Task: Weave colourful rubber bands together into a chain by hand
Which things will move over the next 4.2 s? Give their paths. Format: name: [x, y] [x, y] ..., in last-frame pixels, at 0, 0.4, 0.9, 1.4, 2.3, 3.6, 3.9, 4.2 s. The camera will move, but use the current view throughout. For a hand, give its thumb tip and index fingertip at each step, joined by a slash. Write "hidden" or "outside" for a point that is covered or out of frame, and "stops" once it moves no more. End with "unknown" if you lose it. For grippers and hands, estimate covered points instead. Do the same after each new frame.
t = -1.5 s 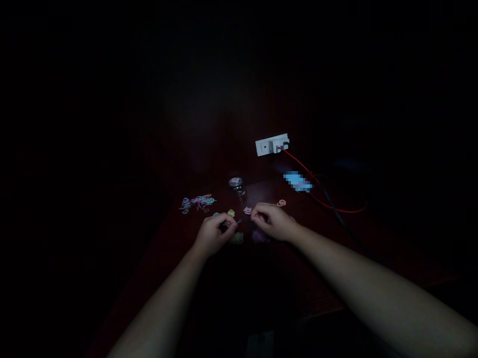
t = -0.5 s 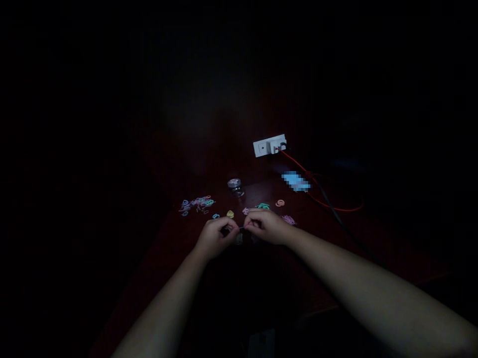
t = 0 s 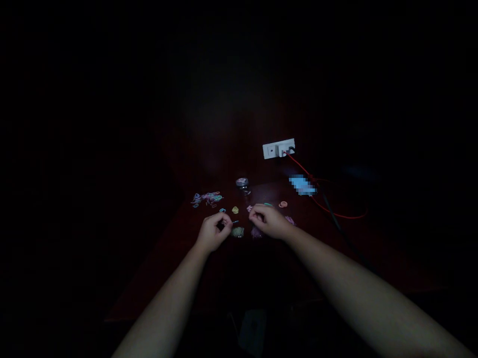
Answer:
small blue band: [235, 222] [205, 228] [208, 232] [203, 222] [208, 229] hidden hidden hidden
small yellowish band: hidden hidden hidden hidden hidden hidden [215, 203] [249, 201]
left hand: [229, 223]/[229, 226] [201, 231]/[202, 232] [206, 233]/[206, 234] [201, 225]/[201, 232] [205, 232]/[206, 231] [210, 208]/[209, 204] [213, 205]/[215, 203] [244, 203]/[246, 201]
right hand: [252, 219]/[251, 221] [257, 215]/[257, 216] [256, 214]/[258, 217] [256, 215]/[258, 217] [256, 215]/[258, 218] [261, 209]/[263, 211] [261, 210]/[261, 212] [260, 209]/[259, 202]

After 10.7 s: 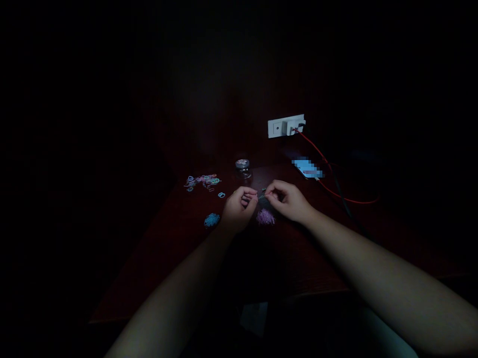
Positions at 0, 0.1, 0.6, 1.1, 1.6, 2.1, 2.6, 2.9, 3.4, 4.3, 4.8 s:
left hand: [256, 199]/[256, 194] [258, 200]/[258, 195] [262, 201]/[259, 199] [261, 200]/[259, 198] [261, 201]/[258, 199] [262, 201]/[260, 200] [262, 203]/[259, 202] [262, 204]/[259, 204] [262, 202]/[259, 203] stops

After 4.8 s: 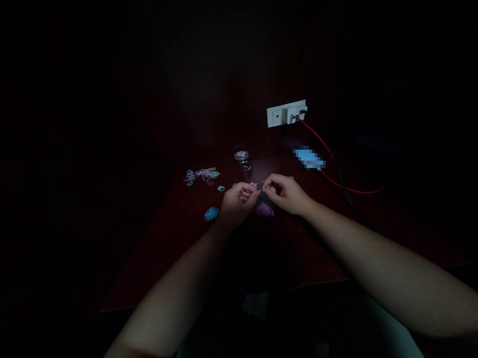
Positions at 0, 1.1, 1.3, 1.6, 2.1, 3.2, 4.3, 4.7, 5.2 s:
small yellowish band: [261, 191] [260, 188] [260, 190] [260, 188] [260, 190] [260, 189] [260, 190] [260, 191] [244, 197]
left hand: [259, 193]/[255, 193] [258, 191]/[256, 192] [257, 191]/[256, 193] [257, 192]/[256, 193] [258, 192]/[256, 192] [259, 193]/[257, 189] [257, 192]/[256, 192] [257, 193]/[256, 193] [242, 197]/[243, 195]

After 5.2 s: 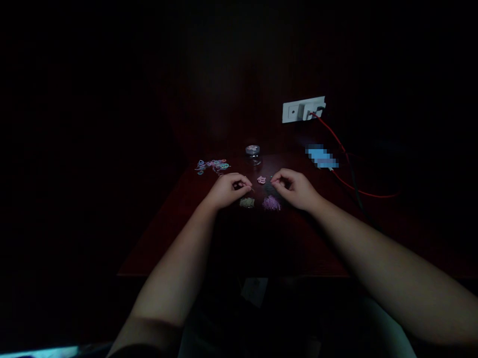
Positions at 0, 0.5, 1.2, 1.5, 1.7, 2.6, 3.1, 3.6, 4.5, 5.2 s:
small yellowish band: [252, 189] [248, 199] hidden hidden hidden hidden hidden hidden hidden hidden
small pale band: hidden hidden hidden hidden hidden [216, 173] [237, 162] [271, 180] stops
left hand: [251, 189]/[252, 187] [245, 199]/[249, 196] [213, 179]/[218, 174] [216, 177]/[221, 174] [215, 177]/[219, 173] [216, 174]/[215, 176] [235, 162]/[236, 166] [266, 181]/[266, 183] [270, 185]/[270, 183] [269, 184]/[270, 184]

